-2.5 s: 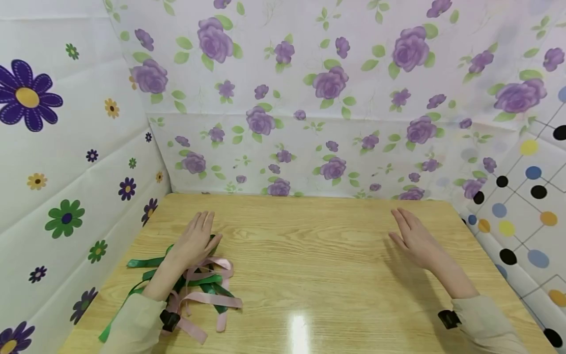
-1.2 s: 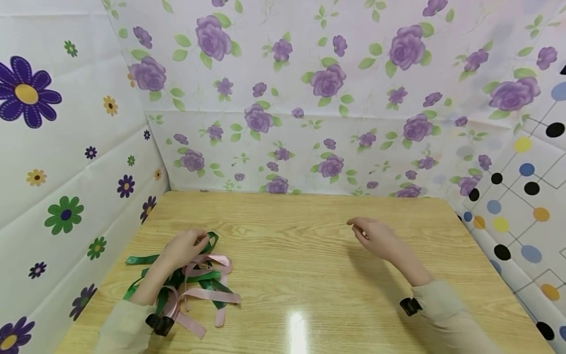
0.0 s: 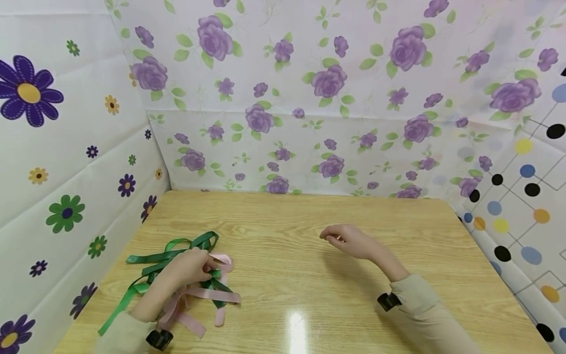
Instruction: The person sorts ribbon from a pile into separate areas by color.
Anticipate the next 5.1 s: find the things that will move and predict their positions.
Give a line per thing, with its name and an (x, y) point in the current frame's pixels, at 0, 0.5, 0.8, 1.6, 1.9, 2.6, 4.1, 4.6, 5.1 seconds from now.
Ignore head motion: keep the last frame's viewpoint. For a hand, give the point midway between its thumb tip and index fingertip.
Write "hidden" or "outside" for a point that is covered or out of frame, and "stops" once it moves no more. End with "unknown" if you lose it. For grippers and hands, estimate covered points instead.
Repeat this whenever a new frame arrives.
light green ribbon: (140, 287) (176, 246) (175, 246) (207, 264) (224, 261) (246, 237) (298, 216) (305, 222) (306, 219)
left hand: (215, 271) (216, 270) (214, 262) (254, 231) (273, 227) (230, 245) (200, 220) (209, 215) (209, 214)
right hand: (318, 236) (313, 241) (310, 241) (284, 235) (276, 233) (331, 204) (392, 209) (402, 216) (400, 217)

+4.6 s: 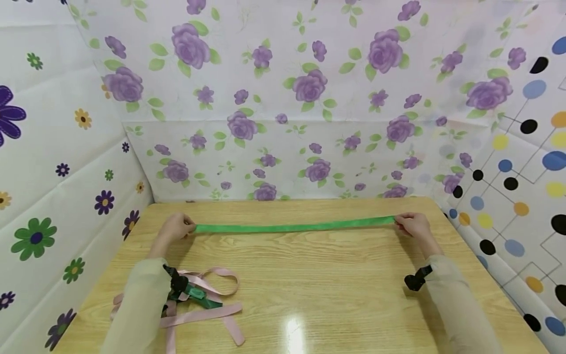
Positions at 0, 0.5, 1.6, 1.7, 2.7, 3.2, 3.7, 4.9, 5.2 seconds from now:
left hand: (195, 226) (195, 225) (186, 226) (186, 225) (202, 223) (206, 237) (209, 260) (195, 278) (199, 284)
right hand: (389, 216) (388, 217) (398, 213) (395, 213) (358, 206) (342, 213) (326, 227) (309, 252) (308, 253)

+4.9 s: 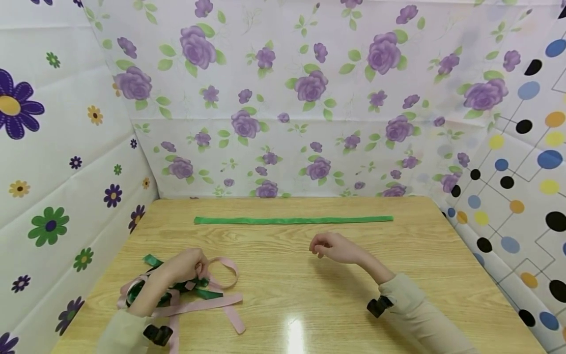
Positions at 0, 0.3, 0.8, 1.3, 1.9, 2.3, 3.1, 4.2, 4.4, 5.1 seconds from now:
dark green satin ribbon: (189, 284) (191, 285) (184, 285) (180, 271) (216, 287) (222, 252) (268, 211) (294, 226) stops
left hand: (198, 270) (202, 276) (201, 277) (216, 259) (265, 254) (240, 244) (196, 224) (202, 229) stops
right hand: (309, 247) (308, 248) (302, 252) (281, 251) (280, 240) (309, 214) (360, 193) (379, 212) (378, 215) (377, 221)

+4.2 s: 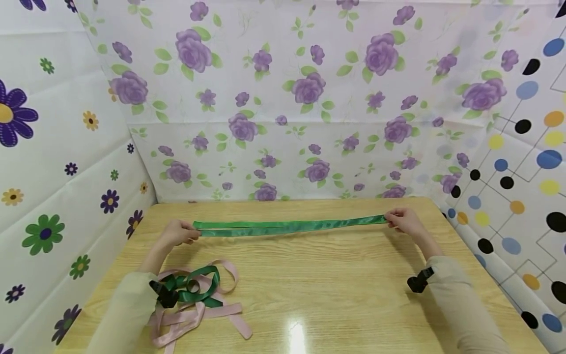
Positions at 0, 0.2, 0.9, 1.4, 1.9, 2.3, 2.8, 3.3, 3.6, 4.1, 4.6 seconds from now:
left hand: (200, 233) (200, 232) (199, 234) (198, 235) (196, 234) (198, 233) (203, 236) (202, 242) (203, 250) (205, 254) (212, 267)
right hand: (379, 214) (377, 217) (376, 223) (377, 223) (379, 217) (372, 213) (360, 212) (346, 215) (340, 219) (330, 225) (323, 232)

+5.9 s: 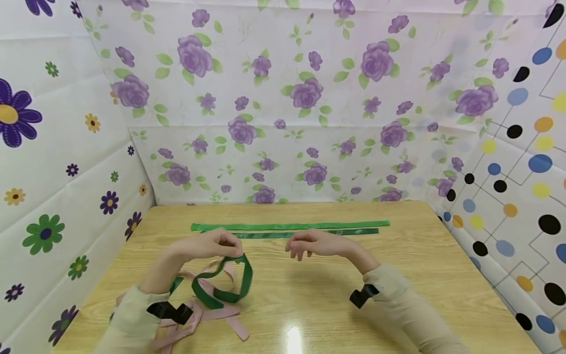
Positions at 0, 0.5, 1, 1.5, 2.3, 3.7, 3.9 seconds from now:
dark green satin ribbon: (232, 260) (266, 248) (281, 242) (286, 229) (285, 238) stops
left hand: (236, 255) (267, 245) (263, 244) (242, 235) (214, 242) (207, 237) (201, 238)
right hand: (284, 245) (275, 244) (298, 240) (325, 224) (350, 231) (362, 230) (366, 229)

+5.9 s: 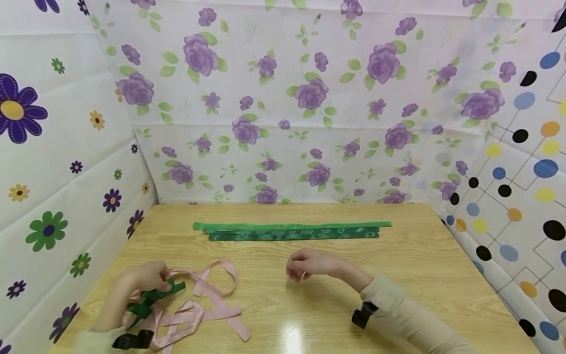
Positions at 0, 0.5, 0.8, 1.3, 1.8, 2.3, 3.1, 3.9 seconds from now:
dark green satin ribbon: (149, 298) (210, 269) (270, 239) (290, 232) (287, 244) (290, 242) stops
left hand: (167, 282) (214, 258) (262, 236) (240, 236) (214, 245) (207, 244) (204, 241) (208, 253)
right hand: (285, 267) (253, 254) (276, 236) (331, 230) (351, 237) (366, 239) (378, 231) (346, 220)

